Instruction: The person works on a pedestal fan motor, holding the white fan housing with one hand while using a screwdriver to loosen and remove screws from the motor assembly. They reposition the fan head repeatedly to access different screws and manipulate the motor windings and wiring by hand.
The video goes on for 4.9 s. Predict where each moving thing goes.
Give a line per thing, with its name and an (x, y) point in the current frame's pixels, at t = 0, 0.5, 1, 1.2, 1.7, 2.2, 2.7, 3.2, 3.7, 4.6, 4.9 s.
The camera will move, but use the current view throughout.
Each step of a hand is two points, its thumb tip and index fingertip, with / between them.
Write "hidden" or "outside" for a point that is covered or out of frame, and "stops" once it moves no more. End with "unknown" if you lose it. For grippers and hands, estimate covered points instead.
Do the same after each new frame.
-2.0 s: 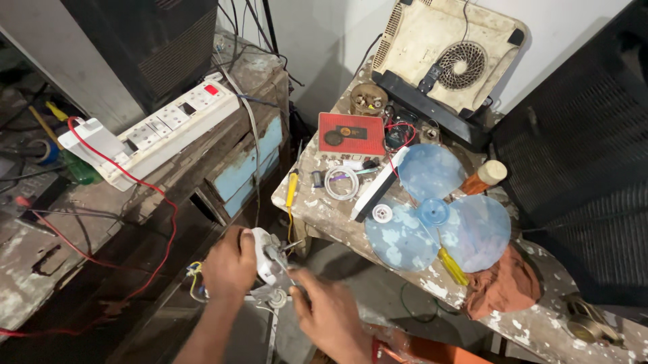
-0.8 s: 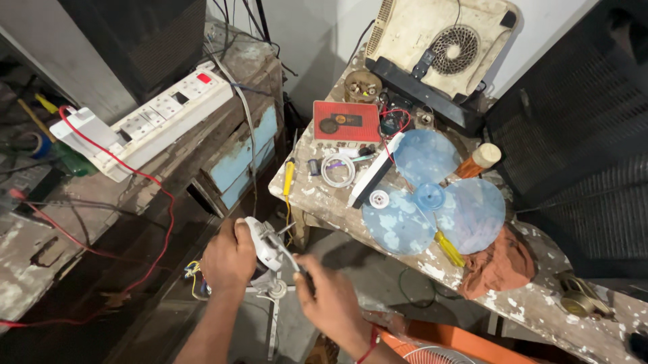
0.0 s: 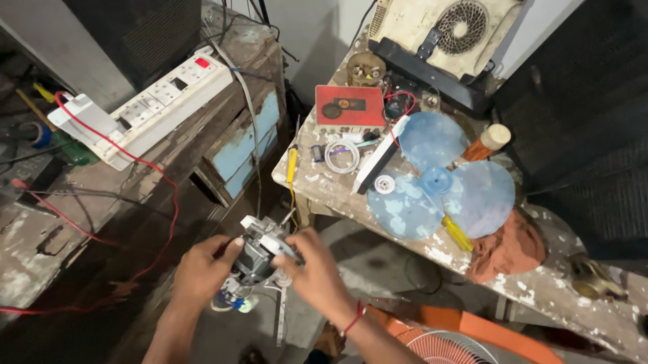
pedestal fan motor with white housing: (253, 260) (271, 248) (296, 242) (299, 240) (299, 238) (294, 232) (298, 217) (305, 219) (315, 223) (308, 223) (309, 225)
grey toothbrush: (290, 252) (299, 216) (315, 243) (319, 239) (326, 237) (324, 221) (330, 200) (366, 208) (337, 284) (303, 258) (308, 251)
left hand: (239, 242)/(231, 245) (252, 242)/(260, 255) (284, 237)/(294, 249) (286, 242)/(285, 248) (287, 252)/(253, 233) (280, 248)/(270, 202) (287, 236)/(271, 183) (298, 224)/(279, 179) (314, 226)/(290, 185) (294, 225)/(280, 190) (295, 225)/(277, 192)
right hand: (272, 260)/(286, 248) (295, 231)/(303, 221) (302, 256)/(315, 235) (310, 250)/(319, 232) (316, 246)/(325, 236) (318, 232)/(321, 222) (323, 213)/(322, 201) (363, 223)/(364, 206) (336, 290)/(343, 285) (303, 265)/(309, 257) (307, 262)/(311, 257)

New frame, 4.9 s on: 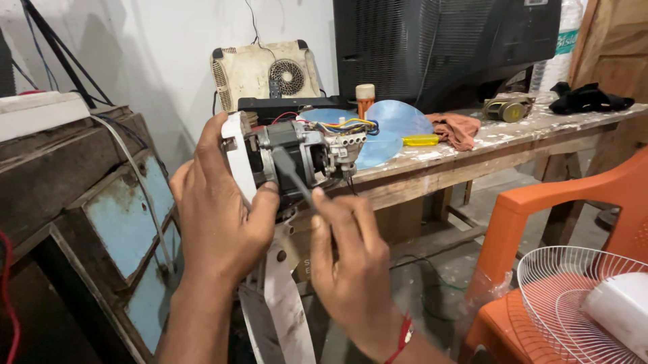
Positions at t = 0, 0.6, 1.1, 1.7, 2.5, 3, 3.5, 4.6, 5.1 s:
pedestal fan motor with white housing: (285, 154) (280, 154) (281, 150) (280, 149) (265, 155) (265, 159) (270, 158) (269, 151) (276, 156)
grey toothbrush: (310, 197) (314, 203) (301, 202) (315, 197) (290, 142) (290, 132) (284, 141) (287, 153) (286, 139)
left hand: (269, 191)/(217, 115) (263, 181)/(213, 110) (263, 179)/(213, 112) (264, 179)/(216, 111) (254, 184)/(206, 115) stops
right hand: (321, 224)/(319, 195) (320, 223)/(317, 193) (309, 219)/(308, 194) (322, 208)/(317, 188) (296, 154)/(287, 145) (301, 152)/(287, 141) (309, 148)/(294, 140) (304, 166)/(286, 154) (315, 159)/(296, 138)

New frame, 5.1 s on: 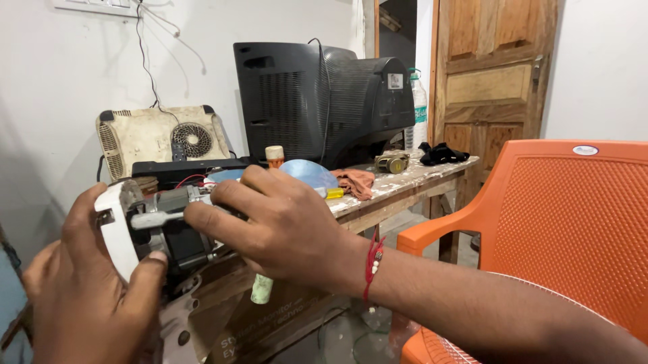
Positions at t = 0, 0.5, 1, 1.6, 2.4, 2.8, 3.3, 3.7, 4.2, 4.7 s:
pedestal fan motor with white housing: (174, 231) (176, 222) (181, 218) (183, 219) (181, 218) (184, 219) (184, 217) (183, 217) (182, 218) (197, 212)
grey toothbrush: (184, 215) (184, 234) (191, 225) (194, 238) (204, 225) (215, 231) (226, 235) (239, 234) (239, 235) (254, 226)
left hand: (152, 263)/(88, 190) (154, 261)/(93, 187) (172, 255)/(100, 183) (173, 255)/(97, 182) (173, 254)/(95, 179) (171, 262)/(94, 180) (170, 263)/(95, 178) (176, 256)/(92, 178) (174, 258)/(90, 181) (187, 244)/(99, 169)
right hand: (218, 232)/(196, 213) (216, 243)/(190, 228) (220, 242)/(198, 224) (224, 252)/(201, 233) (236, 243)/(205, 223) (245, 244)/(220, 227) (257, 250)/(232, 230) (260, 256)/(241, 235) (257, 253)/(243, 231) (268, 245)/(258, 224)

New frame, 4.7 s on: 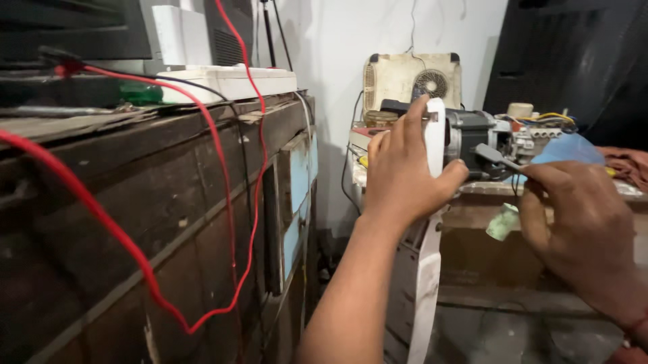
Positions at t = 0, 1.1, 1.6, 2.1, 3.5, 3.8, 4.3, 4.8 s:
pedestal fan motor with white housing: (474, 142) (467, 142) (464, 148) (462, 150) (474, 156) (471, 152) (466, 150) (463, 151)
grey toothbrush: (521, 169) (517, 175) (499, 176) (514, 191) (589, 170) (603, 158) (543, 225) hidden
left hand: (454, 166)/(417, 92) (453, 165)/(413, 99) (450, 169)/(413, 103) (448, 172)/(412, 105) (485, 172)/(441, 106) (481, 169)/(432, 108) (472, 164)/(424, 110) (463, 161)/(421, 109)
right hand: (527, 191)/(530, 168) (519, 200)/(526, 176) (506, 196)/(511, 172) (516, 210)/(522, 189) (535, 174)/(548, 132) (561, 159)/(570, 107) (549, 237)/(555, 224) (518, 200)/(529, 212)

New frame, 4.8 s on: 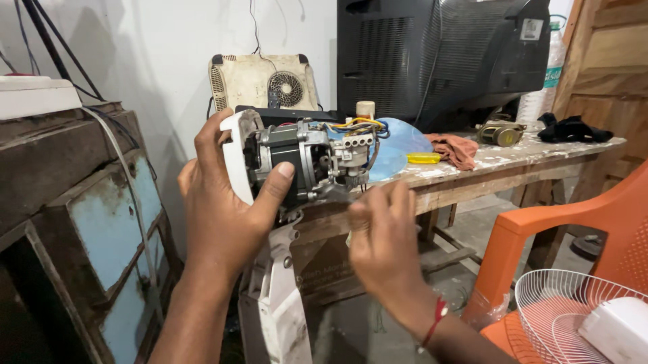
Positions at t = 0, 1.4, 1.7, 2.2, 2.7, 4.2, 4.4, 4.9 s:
pedestal fan motor with white housing: (286, 158) (275, 160) (270, 162) (252, 164) (253, 164) (246, 277) (264, 293) (270, 268)
grey toothbrush: hidden (337, 204) (353, 209) (299, 216) (310, 221) (335, 158) (344, 180) (326, 163)
left hand: (288, 170)/(227, 113) (276, 168)/(221, 111) (268, 170)/(220, 113) (260, 168)/(218, 114) (255, 171)/(214, 118) (247, 266)/(183, 217) (283, 248)/(210, 220) (276, 214)/(208, 194)
right hand: (351, 200)/(365, 208) (324, 215)/(341, 195) (343, 217)/(352, 201) (290, 237)/(275, 236) (308, 230)/(304, 224) (330, 188)/(344, 186) (349, 210)/(346, 201) (330, 191)/(323, 182)

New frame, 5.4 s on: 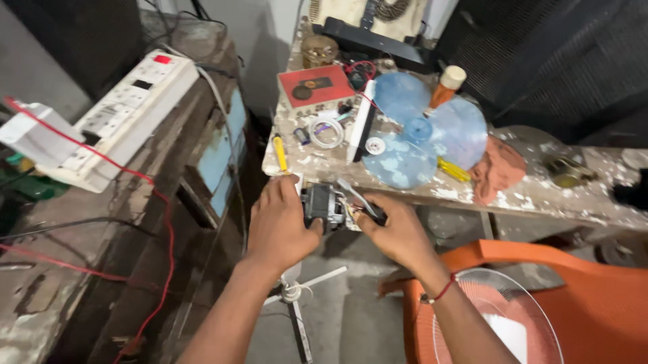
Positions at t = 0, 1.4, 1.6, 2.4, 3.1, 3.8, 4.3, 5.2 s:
pedestal fan motor with white housing: (320, 204) (318, 220) (318, 220) (318, 220) (318, 220) (318, 220) (322, 204) (312, 201)
grey toothbrush: (361, 200) (444, 170) (442, 163) (445, 163) (451, 161) stops
screwdriver with translucent yellow handle: (451, 169) (502, 176) (506, 180) (491, 185) (465, 205) (386, 251) (360, 260) (381, 278)
left hand: (318, 222)/(293, 177) (446, 180)/(442, 191) (446, 174)/(439, 183) (442, 182)/(432, 172) (445, 180)/(446, 180) (343, 232)/(337, 221) (298, 205)/(293, 185) (294, 205)/(289, 183)
right hand: (358, 217)/(360, 200) (501, 188)/(504, 191) (509, 190)/(505, 196) (497, 193)/(477, 199) (468, 206)/(453, 220) (379, 258)/(373, 261) (353, 266)/(355, 266) (376, 288)/(381, 268)

